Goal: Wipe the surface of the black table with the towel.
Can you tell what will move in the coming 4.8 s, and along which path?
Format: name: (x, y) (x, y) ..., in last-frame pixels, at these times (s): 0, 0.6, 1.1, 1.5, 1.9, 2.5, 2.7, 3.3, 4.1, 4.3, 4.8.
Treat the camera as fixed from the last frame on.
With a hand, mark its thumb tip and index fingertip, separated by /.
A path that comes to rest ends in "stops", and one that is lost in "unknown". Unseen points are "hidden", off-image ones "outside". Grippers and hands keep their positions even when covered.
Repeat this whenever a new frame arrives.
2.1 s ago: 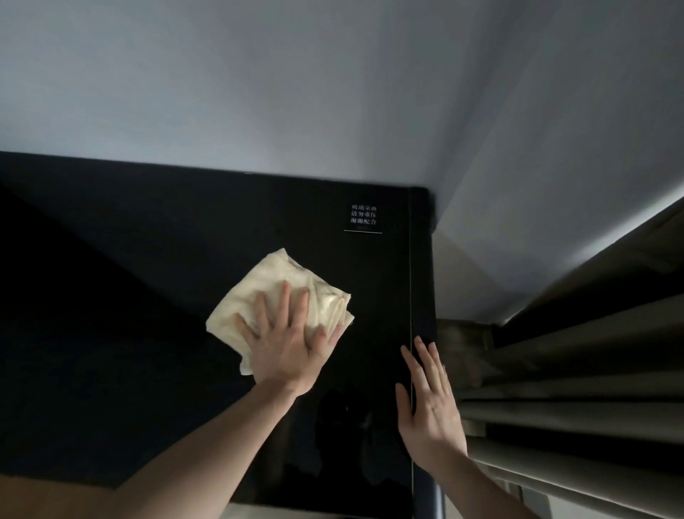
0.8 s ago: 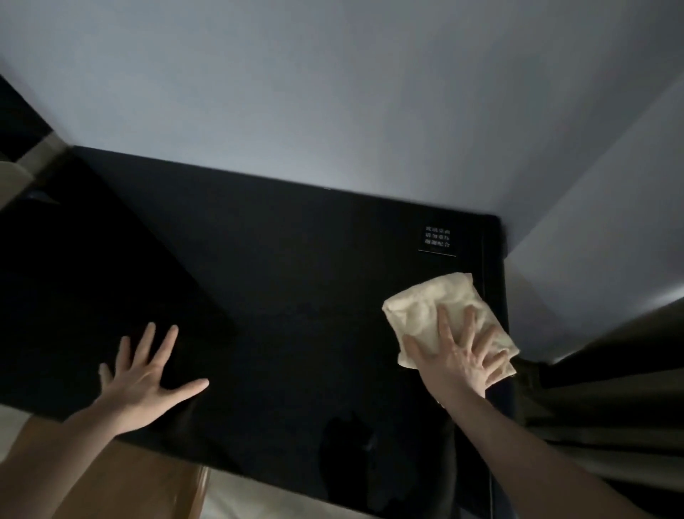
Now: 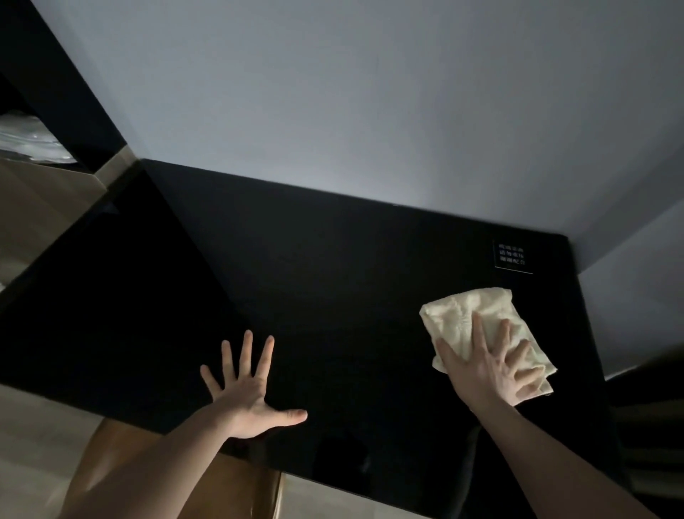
pale yellow folded towel: (484, 340) (410, 327) (319, 323) (322, 323) (283, 312) (215, 314) (222, 306) (134, 259) (185, 285) (148, 271) (101, 253)
left hand: (309, 415)/(266, 337) (302, 424)/(271, 336) (139, 366)/(120, 297) (129, 368)/(116, 301) (124, 365)/(122, 299) (39, 312)/(31, 256) (45, 317)/(33, 260) (35, 323)/(30, 247) stops
right hand: (438, 334)/(477, 315) (366, 326)/(406, 306) (278, 326)/(321, 301) (284, 316)/(340, 293) (243, 296)/(297, 280) (182, 302)/(236, 285) (189, 291)/(244, 279) (103, 255)/(149, 237) (161, 275)/(205, 260) (127, 261)/(163, 242) (73, 259)/(108, 234)

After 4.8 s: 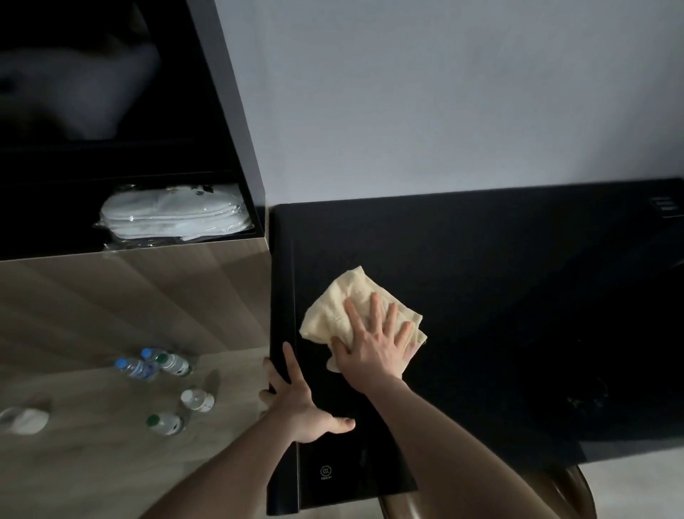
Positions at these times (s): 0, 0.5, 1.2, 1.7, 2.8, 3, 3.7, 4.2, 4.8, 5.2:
pale yellow folded towel: (360, 320) (485, 329) (437, 338) (500, 341) (683, 323) (679, 318) outside outside outside outside
left hand: (353, 420)/(281, 339) (354, 424)/(281, 338) (358, 429)/(287, 338) (363, 411)/(332, 335) (650, 412)/(552, 327) (651, 414)/(557, 327) outside/(644, 289) outside/(648, 289) outside/(645, 290) outside/(638, 291)
right hand: (334, 338)/(351, 298) (455, 334)/(477, 301) (406, 353)/(419, 313) (473, 355)/(483, 317) (648, 333)/(651, 301) (644, 334)/(645, 297) outside outside outside (681, 273)/(670, 242)

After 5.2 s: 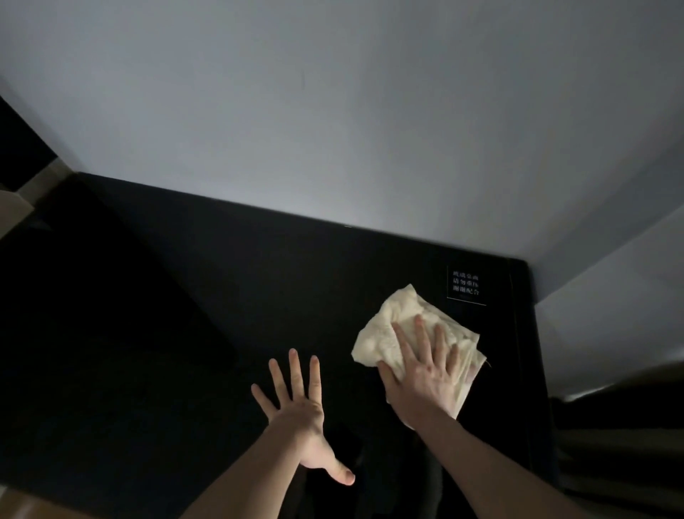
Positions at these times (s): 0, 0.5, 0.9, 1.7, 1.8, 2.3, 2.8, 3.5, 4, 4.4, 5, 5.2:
pale yellow folded towel: (418, 346) (500, 354) (504, 357) (445, 349) (441, 349) (366, 350) (204, 328) (177, 321) (148, 357) (146, 358) (62, 289) (15, 273)
left hand: (353, 483)/(304, 360) (356, 482)/(306, 360) (357, 483)/(306, 360) (352, 480)/(308, 357) (352, 481)/(310, 357) (126, 395)/(125, 359) (22, 401)/(24, 356) (21, 400)/(25, 356) (17, 399)/(25, 355) (14, 403)/(25, 358) outside outside
right hand: (380, 361)/(397, 321) (484, 387)/(482, 341) (483, 383)/(497, 346) (413, 374)/(424, 331) (408, 371)/(422, 331) (325, 361)/(352, 324) (161, 337)/(196, 303) (138, 331)/(170, 299) (107, 361)/(150, 331) (107, 358)/(153, 332) (32, 279)/(75, 261) outside/(16, 254)

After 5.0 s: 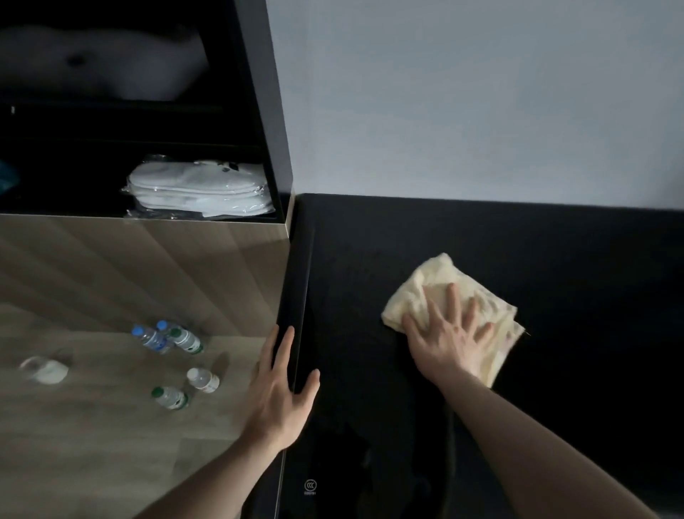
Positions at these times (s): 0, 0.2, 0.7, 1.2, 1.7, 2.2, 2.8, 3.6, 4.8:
pale yellow folded towel: (452, 316) (366, 310) (472, 306) (355, 294) (365, 308) (518, 342) outside (586, 353) outside
left hand: (315, 368)/(289, 325) (312, 367)/(289, 326) (310, 366)/(287, 324) (310, 365)/(287, 324) (312, 368)/(291, 328) (492, 416)/(459, 366) (569, 431)/(510, 377) (557, 427)/(505, 379) outside
right hand: (413, 311)/(430, 285) (326, 323)/(341, 289) (440, 318)/(460, 291) (316, 298)/(334, 264) (331, 316)/(347, 281) (487, 347)/(493, 309) (654, 363)/(662, 331) (570, 378)/(551, 328) outside

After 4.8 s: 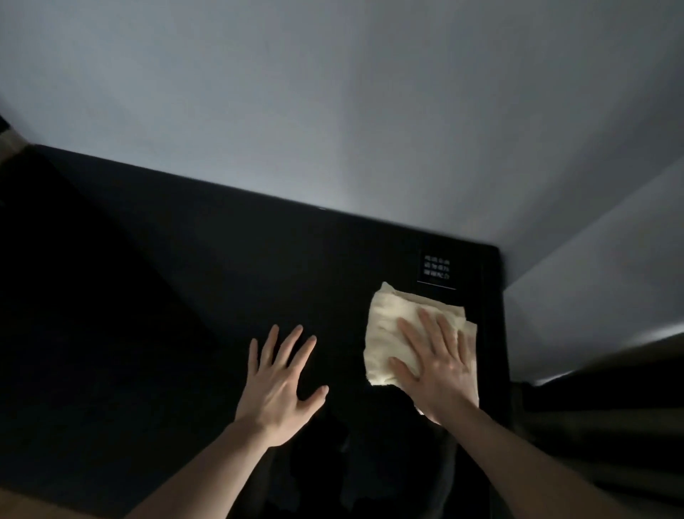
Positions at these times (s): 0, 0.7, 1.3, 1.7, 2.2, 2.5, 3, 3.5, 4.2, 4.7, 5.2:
pale yellow folded towel: (419, 342) (368, 314) (316, 313) (248, 304) (165, 290) (162, 291) (155, 299) (155, 297) (10, 236) outside (15, 213)
left hand: (326, 385)/(311, 335) (307, 380)/(294, 336) (50, 407)/(6, 366) (4, 403)/outside outside outside outside outside outside outside (28, 221)/(60, 195)
right hand: (393, 358)/(405, 316) (338, 335)/(341, 293) (283, 329)/(300, 286) (210, 312)/(240, 276) (116, 303)/(155, 265) (116, 301)/(156, 264) (114, 299)/(161, 272) (118, 293)/(164, 270) outside/(17, 214) outside/(32, 232) (68, 339)/(117, 316)

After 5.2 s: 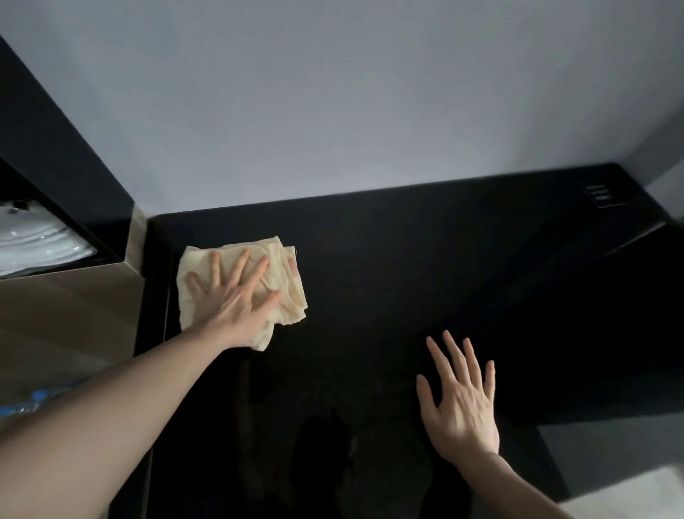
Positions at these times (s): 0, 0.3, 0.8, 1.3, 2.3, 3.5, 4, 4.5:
pale yellow folded towel: (242, 289) (312, 285) (333, 301) (332, 297) (511, 245) (638, 217) (552, 223) (615, 212)
left hand: (278, 288)/(264, 254) (350, 286)/(340, 254) (364, 325)/(329, 284) (372, 317)/(334, 275) (547, 256)/(526, 230) (526, 301)/(451, 268) (551, 295)/(460, 258) (542, 299)/(453, 258)
right hand: (423, 377)/(432, 338) (426, 378)/(434, 338) (523, 368)/(523, 328) (527, 371)/(521, 331) (683, 290)/(666, 265) (622, 225)/(635, 197) (539, 237)/(530, 207) (596, 216)/(599, 199)

